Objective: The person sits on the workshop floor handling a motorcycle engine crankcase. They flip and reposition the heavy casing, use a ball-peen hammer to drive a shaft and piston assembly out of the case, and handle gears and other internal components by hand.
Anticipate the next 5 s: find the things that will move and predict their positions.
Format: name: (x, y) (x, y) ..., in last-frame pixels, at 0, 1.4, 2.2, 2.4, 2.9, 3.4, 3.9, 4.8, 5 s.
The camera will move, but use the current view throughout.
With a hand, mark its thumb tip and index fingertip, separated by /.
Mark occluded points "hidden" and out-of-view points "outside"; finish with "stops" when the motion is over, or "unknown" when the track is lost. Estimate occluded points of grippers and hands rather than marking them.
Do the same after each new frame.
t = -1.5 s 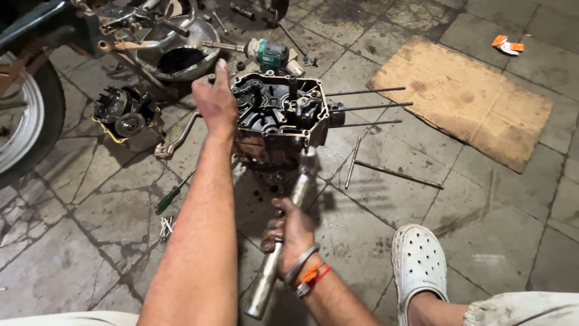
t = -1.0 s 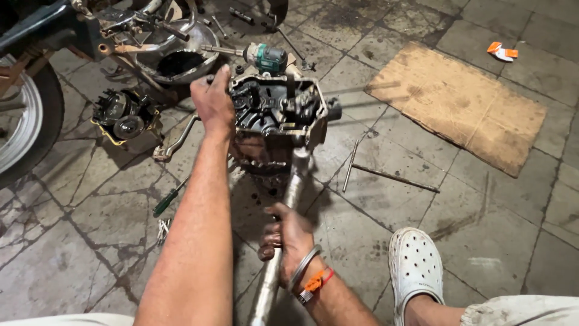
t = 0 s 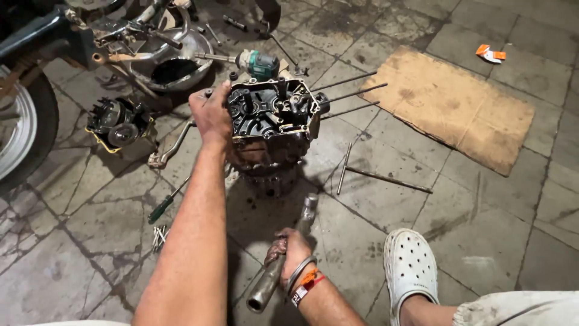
steel ball-peen hammer: (285, 249) (296, 83) (288, 87) (288, 92) (288, 95) (288, 95) (290, 101) (284, 97) (281, 83)
motorcycle engine crankcase: (270, 120) (262, 123) (259, 124) (260, 126) (258, 125) (260, 127) (260, 126) (257, 124) (254, 125)
left hand: (224, 82)/(222, 98) (230, 95)/(231, 105) (227, 100)/(224, 109) (228, 100)/(224, 108) (227, 97)/(219, 106) (228, 95)/(217, 105) (228, 96)/(215, 105) (225, 92)/(214, 99) (223, 93)/(215, 101)
right hand: (279, 228)/(281, 233) (260, 76)/(279, 69) (263, 91)/(264, 73) (263, 93)/(263, 75) (261, 96)/(268, 86) (264, 95)/(268, 84) (265, 95)/(264, 76) (261, 94)/(259, 76) (260, 92)/(263, 74)

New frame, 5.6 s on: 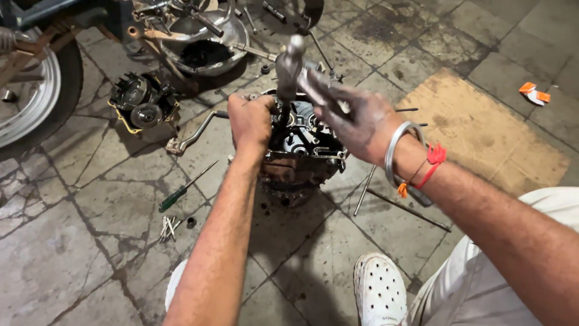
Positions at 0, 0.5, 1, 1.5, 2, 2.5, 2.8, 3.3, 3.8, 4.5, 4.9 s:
steel ball-peen hammer: (342, 112) (341, 107) (408, 110) (400, 106) (393, 121) (388, 118) (388, 121) (390, 122) (396, 110) (358, 112) (355, 120)
left hand: (271, 97)/(257, 102) (269, 97)/(255, 100) (268, 100)/(260, 108) (267, 100)/(251, 101) (267, 100)/(251, 103) (269, 99)/(252, 101) (269, 99)/(254, 101) (272, 96)/(257, 97) (271, 97)/(255, 97) (273, 90)/(267, 98) (257, 69)/(267, 85)
right hand: (320, 108)/(321, 84) (317, 108)/(322, 89) (373, 99)/(375, 53) (365, 104)/(367, 80) (367, 109)/(368, 87) (363, 110)/(368, 95) (362, 113)/(365, 93) (364, 111)/(367, 90) (366, 105)/(370, 74) (324, 92)/(330, 49) (321, 98)/(327, 62)

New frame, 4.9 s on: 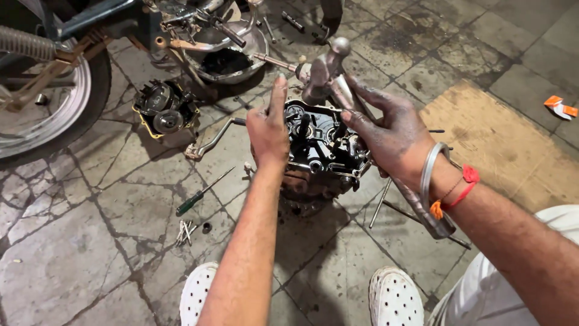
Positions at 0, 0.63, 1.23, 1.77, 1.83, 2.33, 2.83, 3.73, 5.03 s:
steel ball-peen hammer: (376, 139) (368, 131) (378, 123) (368, 128) (373, 123) (365, 142) (367, 124) (361, 136) (368, 122)
left hand: (279, 85)/(288, 100) (286, 100)/(285, 109) (287, 97)/(285, 111) (286, 96)/(284, 113) (286, 96)/(283, 113) (282, 101)/(278, 116) (280, 97)/(275, 109) (280, 98)/(276, 115) (278, 99)/(275, 115)
right hand: (343, 117)/(350, 81) (340, 124)/(340, 92) (348, 120)/(349, 100) (343, 127)/(341, 101) (345, 124)/(346, 105) (340, 131)/(339, 110) (340, 121)/(337, 95) (337, 126)/(334, 103) (340, 123)/(339, 99)

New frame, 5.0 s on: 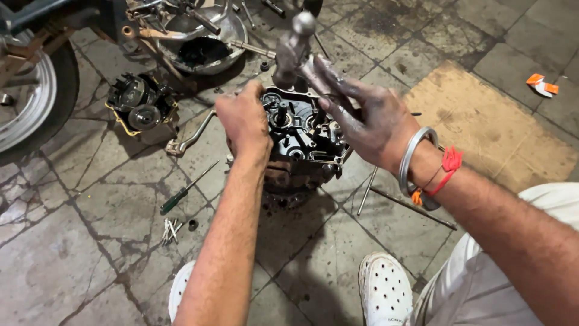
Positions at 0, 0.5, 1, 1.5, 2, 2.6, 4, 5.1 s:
steel ball-peen hammer: (351, 107) (343, 126) (476, 130) (354, 251) (351, 260) (350, 263) (343, 253) (341, 261)
motorcycle engine crankcase: (289, 139) (287, 142) (299, 134) (294, 143) (296, 145) (298, 146) (297, 139) (300, 132)
left hand: (257, 86)/(254, 103) (255, 86)/(252, 105) (261, 87)/(260, 108) (255, 89)/(242, 108) (256, 92)/(239, 101) (258, 91)/(240, 104) (266, 99)/(254, 105) (268, 95)/(250, 99)
right hand: (321, 109)/(320, 83) (317, 119)/(316, 95) (506, 81)/(433, 112) (361, 200)/(351, 220) (357, 211)/(342, 231) (349, 212)/(339, 232) (355, 203)/(336, 225) (323, 228)/(327, 238)

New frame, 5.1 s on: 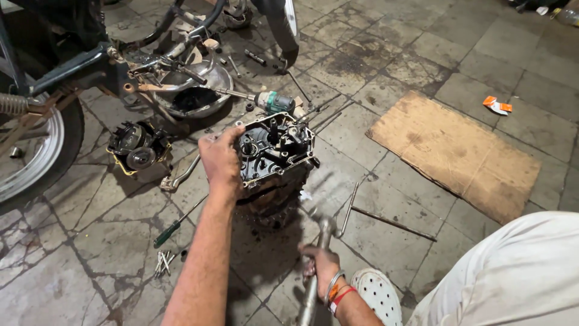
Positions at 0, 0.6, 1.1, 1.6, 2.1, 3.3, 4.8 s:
steel ball-peen hammer: (317, 267) (314, 289) (311, 281) stops
motorcycle engine crankcase: (270, 156) (265, 161) (260, 156) (260, 154) (259, 152) stops
left hand: (239, 127)/(226, 133) (217, 117)/(223, 126) (205, 137)/(207, 161) (189, 140)/(206, 135) (196, 134)/(209, 132) (229, 134)/(220, 133) (236, 132)/(230, 142)
right hand: (305, 244)/(309, 253) (309, 281)/(317, 279) (324, 111)/(308, 134) (305, 122)/(295, 123) (303, 116)/(290, 117) (298, 116)/(287, 118) (295, 117)/(287, 120)

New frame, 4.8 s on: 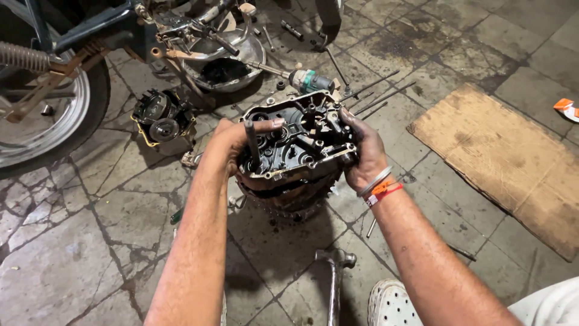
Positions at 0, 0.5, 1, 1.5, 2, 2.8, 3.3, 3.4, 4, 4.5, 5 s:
steel ball-peen hammer: (335, 290) (335, 290) (335, 290) (335, 290) (335, 290) (335, 290) (335, 290) (335, 290) (335, 290) (337, 303) (331, 296)
motorcycle engine crankcase: (295, 146) (294, 144) (293, 145) (294, 142) (294, 144) (297, 142) (296, 144) (296, 146) (298, 145) (301, 154) (284, 154)
left hand: (274, 123)/(266, 133) (275, 123)/(266, 132) (275, 125)/(265, 133) (276, 125)/(267, 137) (275, 125)/(263, 138) (273, 125)/(267, 131) (276, 126)/(265, 136) (276, 127)/(263, 137) (244, 117)/(230, 132) (262, 126)/(232, 147) (239, 120)/(257, 138)
right hand: (345, 113)/(334, 115) (347, 113)/(336, 113) (347, 115)/(335, 116) (343, 108)/(335, 111) (345, 110)/(334, 112) (347, 110)/(336, 111) (348, 113)/(338, 116) (348, 114)/(340, 117) (358, 116)/(349, 114) (335, 260)/(349, 260) (325, 282)/(336, 281)

